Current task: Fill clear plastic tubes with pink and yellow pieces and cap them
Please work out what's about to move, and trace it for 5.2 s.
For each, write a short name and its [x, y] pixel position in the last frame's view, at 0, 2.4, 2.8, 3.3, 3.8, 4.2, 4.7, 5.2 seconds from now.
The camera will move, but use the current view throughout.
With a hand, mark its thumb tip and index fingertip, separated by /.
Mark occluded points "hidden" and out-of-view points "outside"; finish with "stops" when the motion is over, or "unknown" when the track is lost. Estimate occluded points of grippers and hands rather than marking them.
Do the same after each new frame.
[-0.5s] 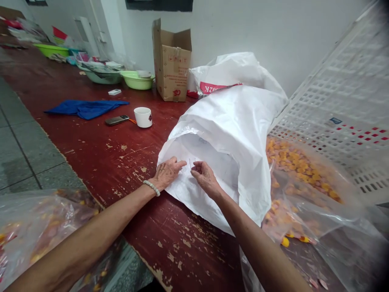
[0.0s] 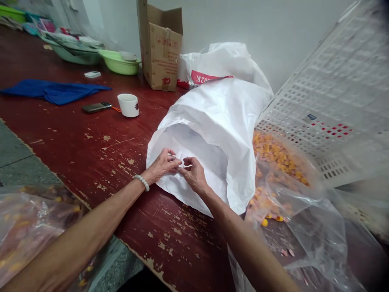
bunch of clear plastic tubes: [179, 160] [178, 155] [177, 154] [180, 170] [185, 200] [197, 217] [206, 243] [213, 248]
left hand: [182, 161]/[176, 153] [184, 162]/[182, 155] [184, 162]/[182, 156] [188, 180]/[184, 170] [198, 219]/[199, 197] [211, 238]/[202, 210] [224, 265]/[212, 236] [229, 275]/[219, 246]
right hand: [178, 167]/[183, 162] [214, 130]/[217, 127] [199, 153]/[201, 151] [181, 175]/[186, 164] [187, 205]/[196, 178] [201, 241]/[211, 194] [263, 226]/[262, 218] [306, 258]/[310, 255]

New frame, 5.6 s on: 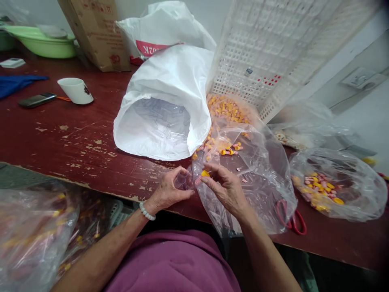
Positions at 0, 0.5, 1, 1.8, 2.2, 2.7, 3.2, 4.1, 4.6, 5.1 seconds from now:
bunch of clear plastic tubes: [184, 182] [187, 180] [182, 174] [192, 181] [185, 172] [183, 173] [192, 181] stops
yellow cap with pink piece: [204, 174] [198, 174] [193, 169] [194, 167] [194, 166] [193, 168] [202, 177] [202, 177] [206, 179] [205, 178]
yellow cap with pink piece: hidden hidden hidden [197, 175] [185, 165] [184, 168] [195, 176] [193, 175] [198, 176] [197, 176]
yellow cap with pink piece: hidden hidden hidden hidden hidden hidden [212, 166] [185, 172] stops
left hand: [193, 191]/[190, 178] [197, 193]/[192, 181] [193, 184]/[185, 174] [201, 193]/[197, 181] [195, 182]/[189, 174] [192, 182]/[185, 174] [197, 191]/[193, 180] [197, 189]/[189, 180] [203, 190]/[194, 183] [204, 191]/[193, 182]
right hand: [203, 179]/[204, 165] [191, 193]/[196, 173] [233, 153]/[230, 149] [192, 199]/[197, 174] [211, 166]/[213, 149] [235, 148]/[231, 146] [213, 170]/[211, 163] [231, 162]/[225, 158] [236, 162]/[233, 161] [239, 157]/[238, 155]

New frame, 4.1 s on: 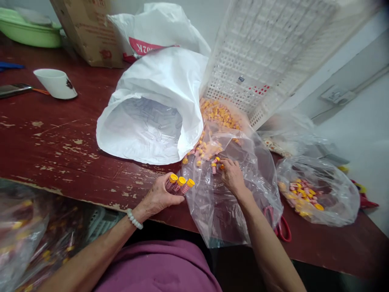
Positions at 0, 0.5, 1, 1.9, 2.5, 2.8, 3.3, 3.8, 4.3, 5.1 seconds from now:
bunch of clear plastic tubes: [178, 187] [182, 188] [180, 188] [175, 189] [96, 190] hidden hidden hidden hidden hidden
yellow cap with pink piece: [190, 183] [195, 185] [193, 185] [152, 181] [117, 177] outside hidden hidden hidden hidden
yellow cap with pink piece: [182, 181] [186, 183] [185, 183] [140, 182] [99, 182] outside hidden hidden hidden hidden
yellow cap with pink piece: [173, 178] [177, 180] [176, 180] [128, 184] [80, 189] hidden hidden hidden hidden hidden
left hand: [185, 196]/[177, 186] [190, 198]/[182, 190] [192, 199]/[181, 189] [182, 205]/[185, 190] [112, 203]/[103, 194] outside outside outside/[3, 158] [142, 132]/[149, 132] [150, 132]/[156, 134]
right hand: [221, 167]/[215, 163] [226, 168]/[224, 166] [229, 163]/[228, 160] [169, 210]/[172, 185] [141, 195]/[143, 167] [153, 163]/[155, 154] [127, 170]/[135, 162] [173, 137]/[167, 133] [174, 139]/[169, 135] [168, 140]/[167, 139]

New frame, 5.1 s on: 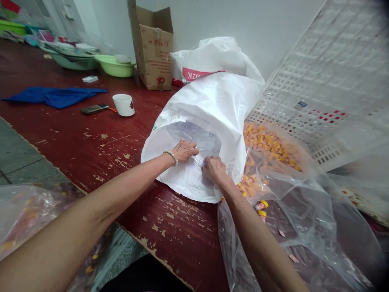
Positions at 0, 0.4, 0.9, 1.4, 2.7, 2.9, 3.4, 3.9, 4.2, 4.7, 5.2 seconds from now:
bunch of clear plastic tubes: [199, 161] [192, 158] [180, 173] [180, 167] [182, 171] [182, 173] [185, 178] [191, 204] [210, 230] [222, 246] [230, 248]
yellow cap with pink piece: hidden hidden hidden hidden hidden hidden hidden [264, 213] [270, 215] [251, 246] [243, 250]
left hand: [188, 155]/[193, 157] [187, 166]/[193, 154] [179, 168]/[185, 165] [184, 172]/[185, 160] [187, 181]/[187, 166] [188, 183]/[186, 167] [191, 187]/[188, 172] [204, 220]/[201, 199] [217, 248]/[222, 227] [234, 277]/[230, 240] [240, 281]/[239, 250]
right hand: [205, 167]/[204, 164] [193, 162]/[193, 159] [188, 170]/[180, 162] [189, 170]/[188, 160] [193, 170]/[195, 162] [189, 176]/[192, 169] [193, 187]/[193, 174] [266, 215]/[267, 213] [269, 220]/[267, 212] [257, 254]/[252, 247] [223, 278]/[239, 250]

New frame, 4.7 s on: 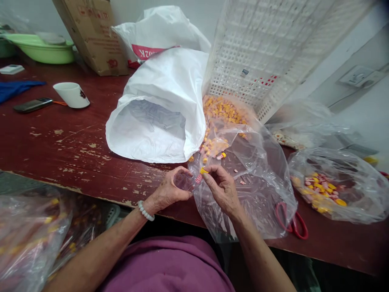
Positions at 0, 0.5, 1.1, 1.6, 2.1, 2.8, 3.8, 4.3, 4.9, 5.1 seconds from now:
bunch of clear plastic tubes: [185, 182] [189, 180] [179, 173] [190, 183] [187, 180] [184, 175] [184, 180] [189, 180] [183, 178] [184, 178]
yellow cap with pink piece: [202, 173] [199, 178] [190, 170] [201, 184] [198, 180] [194, 174] hidden hidden hidden hidden
yellow cap with pink piece: hidden hidden hidden [199, 174] [190, 174] [187, 170] hidden hidden hidden hidden
left hand: [194, 195]/[191, 177] [196, 193]/[196, 179] [190, 184]/[184, 170] [194, 191]/[196, 178] [195, 191]/[192, 176] [191, 185]/[188, 172] [192, 193]/[189, 177] [193, 193]/[193, 178] [188, 186]/[187, 172] [188, 186]/[188, 173]
right hand: [204, 175]/[203, 174] [188, 198]/[195, 178] [223, 157]/[221, 155] [203, 177]/[200, 165] [212, 187]/[198, 171] [229, 153]/[228, 149] [191, 198]/[194, 175] [185, 195]/[187, 179] [212, 150]/[211, 147] [218, 155]/[221, 152]

